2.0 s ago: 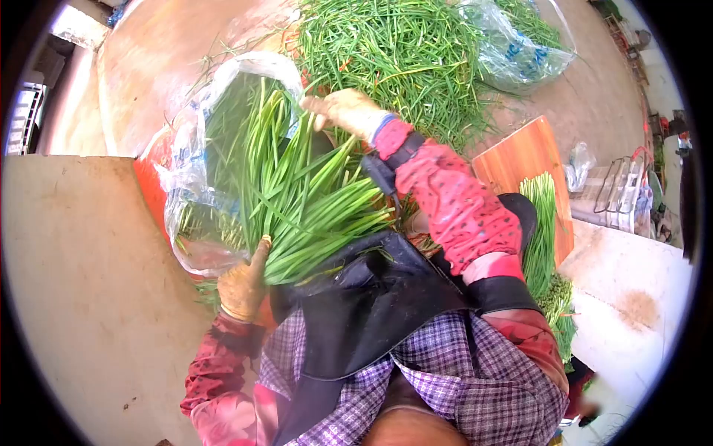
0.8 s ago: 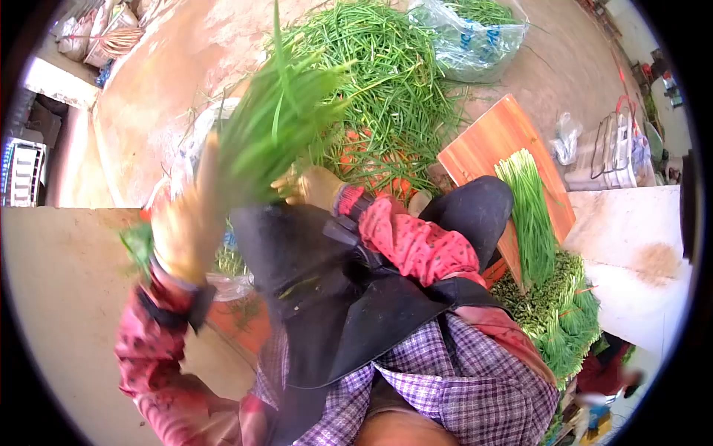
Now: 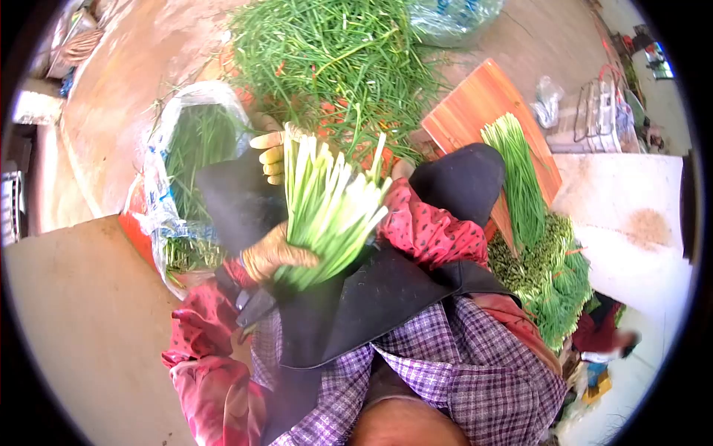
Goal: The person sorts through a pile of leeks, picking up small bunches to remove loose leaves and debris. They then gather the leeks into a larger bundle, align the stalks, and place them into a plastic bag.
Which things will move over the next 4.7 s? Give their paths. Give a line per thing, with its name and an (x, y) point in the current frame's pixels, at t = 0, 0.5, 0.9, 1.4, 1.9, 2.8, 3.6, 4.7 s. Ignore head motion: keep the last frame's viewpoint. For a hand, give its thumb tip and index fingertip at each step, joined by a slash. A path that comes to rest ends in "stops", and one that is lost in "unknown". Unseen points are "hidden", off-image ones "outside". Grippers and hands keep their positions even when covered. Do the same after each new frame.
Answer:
bunch of green leeks: (323, 217) (302, 233) (298, 234) (296, 235) (292, 236) (276, 247) (264, 226) (282, 232)
left hand: (314, 259)/(322, 220) (304, 271)/(308, 238) (303, 270)/(305, 239) (301, 272)/(304, 240) (294, 272)/(299, 242) (277, 278)/(278, 253) (274, 245)/(279, 218) (268, 205)/(286, 181)
right hand: (293, 125)/(260, 146) (325, 156)/(317, 172) (301, 166)/(291, 154) (291, 139)/(294, 129) (317, 61)/(307, 47) (318, 140)/(318, 138) (232, 170)/(228, 155) (313, 174)/(307, 182)

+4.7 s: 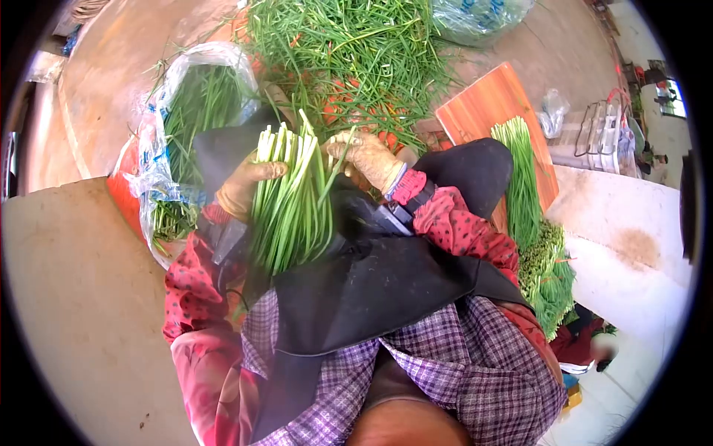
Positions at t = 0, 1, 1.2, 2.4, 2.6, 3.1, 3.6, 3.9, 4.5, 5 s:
bunch of green leeks: (294, 201) (293, 217) (316, 164) (295, 79) (289, 84) (291, 123) (256, 153) (256, 184) (267, 160) (269, 170)
left hand: (284, 169)/(303, 147) (293, 176)/(310, 165) (293, 207)/(307, 192) (315, 144)/(341, 139) (324, 157)/(334, 142) (202, 201)/(191, 154) (211, 245)/(214, 205) (201, 240)/(220, 208) (213, 228)/(219, 208) (225, 256)/(211, 221)
right hand: (331, 143)/(322, 152) (272, 153)/(274, 145) (358, 18)/(349, 25) (327, 209)/(316, 189) (341, 156)/(340, 139) (407, 22)/(384, 24) (247, 206)/(226, 178) (276, 126)/(263, 113) (176, 215)/(179, 217) (351, 92)/(355, 84)

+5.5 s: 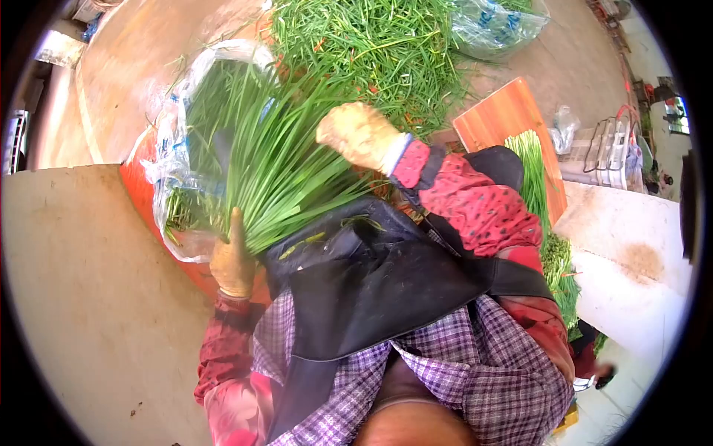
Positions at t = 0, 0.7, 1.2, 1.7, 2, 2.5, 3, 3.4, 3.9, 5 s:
bunch of green leeks: (284, 167) (289, 162) (385, 70) (567, 170) (513, 223) (510, 221) (570, 196) (540, 185) hidden hidden
clear plastic bag of leeks with blue print: (200, 151) (200, 151) (200, 151) (200, 151) (200, 151) (200, 151) (200, 151) (200, 151) (200, 151) (210, 164)
left hand: (242, 248)/(233, 210) (241, 244)/(231, 205) (280, 156)/(295, 94) (439, 135)/(502, 117) (481, 158)/(520, 181) (512, 182)/(531, 182) (514, 142)/(547, 122) (419, 170)/(435, 143) (362, 162)/(372, 132) (108, 192)/(106, 196)
right hand: (323, 137)/(327, 133) (373, 85)/(373, 79) (303, 131)/(294, 149) (600, 202)/(583, 190) (608, 260)/(605, 253) (495, 248)/(534, 201) (570, 212)/(590, 195) (527, 175)/(551, 162) (496, 126)/(505, 104) (224, 185)/(240, 192)

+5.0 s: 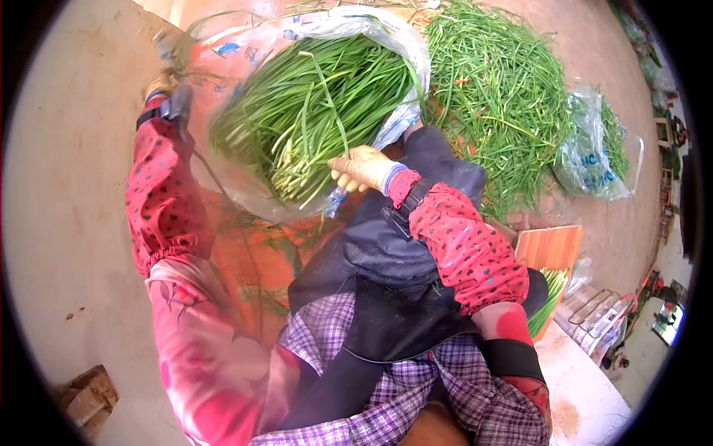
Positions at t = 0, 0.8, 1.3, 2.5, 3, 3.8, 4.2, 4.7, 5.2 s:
bunch of green leeks: hidden (351, 135) (366, 137) (590, 216) (490, 176) (473, 207) (489, 197) (408, 213) (408, 217)
clear plastic bag of leeks with blue print: (301, 111) (311, 100) stops
left hand: (178, 64)/(172, 66) (357, 196)/(342, 170) (361, 187)/(358, 176) (561, 260)/(575, 222) (474, 195)/(467, 183) (481, 184)/(491, 215) (476, 226)/(471, 236) (351, 294)/(359, 281) (357, 293)/(365, 277)
right hand: (331, 163)/(338, 178) (337, 153)/(347, 160) (350, 154)/(351, 159) (572, 270)/(578, 212) (480, 199)/(491, 180) (491, 215)/(498, 197) (519, 229)/(481, 211) (475, 155)/(465, 154) (499, 190)/(492, 192)

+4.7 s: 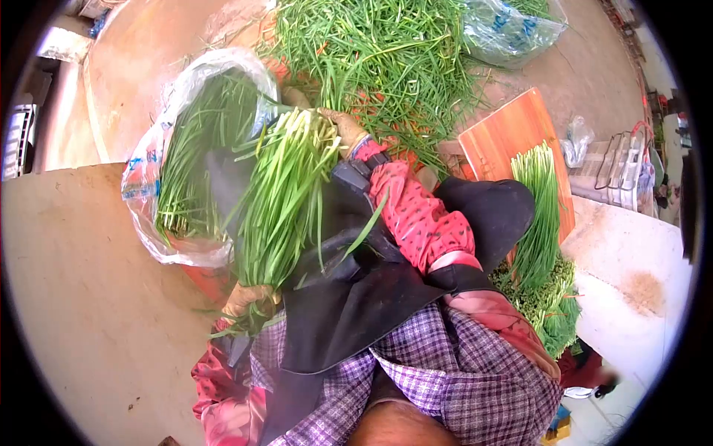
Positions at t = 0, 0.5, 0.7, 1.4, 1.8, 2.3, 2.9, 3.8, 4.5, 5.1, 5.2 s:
bunch of green leeks: (281, 201) (288, 203) (284, 206) (304, 220) (317, 232) (310, 247) (305, 229) (278, 195) (276, 199) stops
handful of loose leek leaves: hidden (375, 142) (349, 211) (311, 124) (304, 147) (289, 208) (364, 86) hidden hidden hidden hidden
left hand: (267, 294)/(275, 279) (276, 290)/(284, 273) (276, 292)/(282, 280) (284, 297)/(286, 282) (286, 292)/(282, 266) (271, 295)/(276, 263) (265, 310)/(272, 291) (238, 280)/(251, 290) (234, 279)/(248, 286) (235, 279)/(248, 292) (235, 279)/(248, 293)
right hand: (321, 107)/(312, 115) (370, 117)/(367, 124) (314, 192)/(319, 190) (337, 132)/(349, 129) (329, 151)/(335, 148) (312, 213)/(313, 205) (388, 90)/(395, 75) (334, 95)/(328, 101) (417, 45)/(412, 50) (314, 138)/(301, 128) (303, 168)/(287, 156)

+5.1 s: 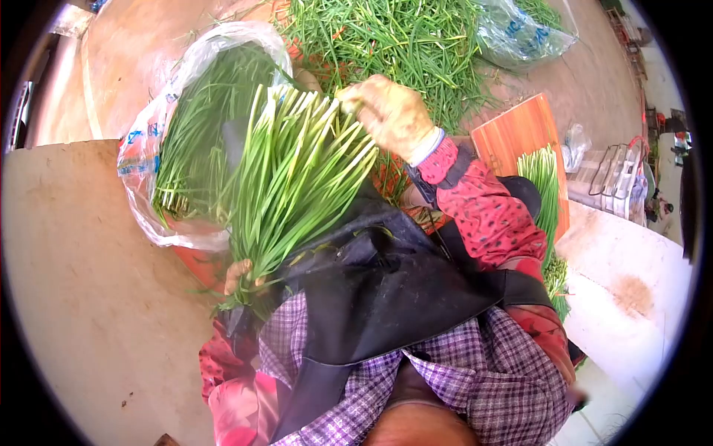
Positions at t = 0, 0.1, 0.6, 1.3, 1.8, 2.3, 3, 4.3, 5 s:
bunch of green leeks: (290, 184) (289, 183) (295, 186) (294, 190) (295, 194) (295, 198) (374, 146) (345, 206) (330, 211)
left hand: (243, 263)/(257, 278) (243, 263)/(257, 279) (250, 260)/(266, 267) (242, 271)/(260, 282) (250, 265)/(260, 285) (258, 266)/(264, 258) (281, 238)/(312, 179) (327, 226)/(336, 213) (310, 228)/(318, 222)
right hand: (351, 116)/(339, 104) (335, 146)/(319, 132) (305, 119)/(320, 100) (368, 93)/(365, 86) (350, 153)/(343, 149) (404, 159)/(408, 151) (358, 141)/(337, 148) (397, 176)/(400, 168) (391, 163)/(395, 147)

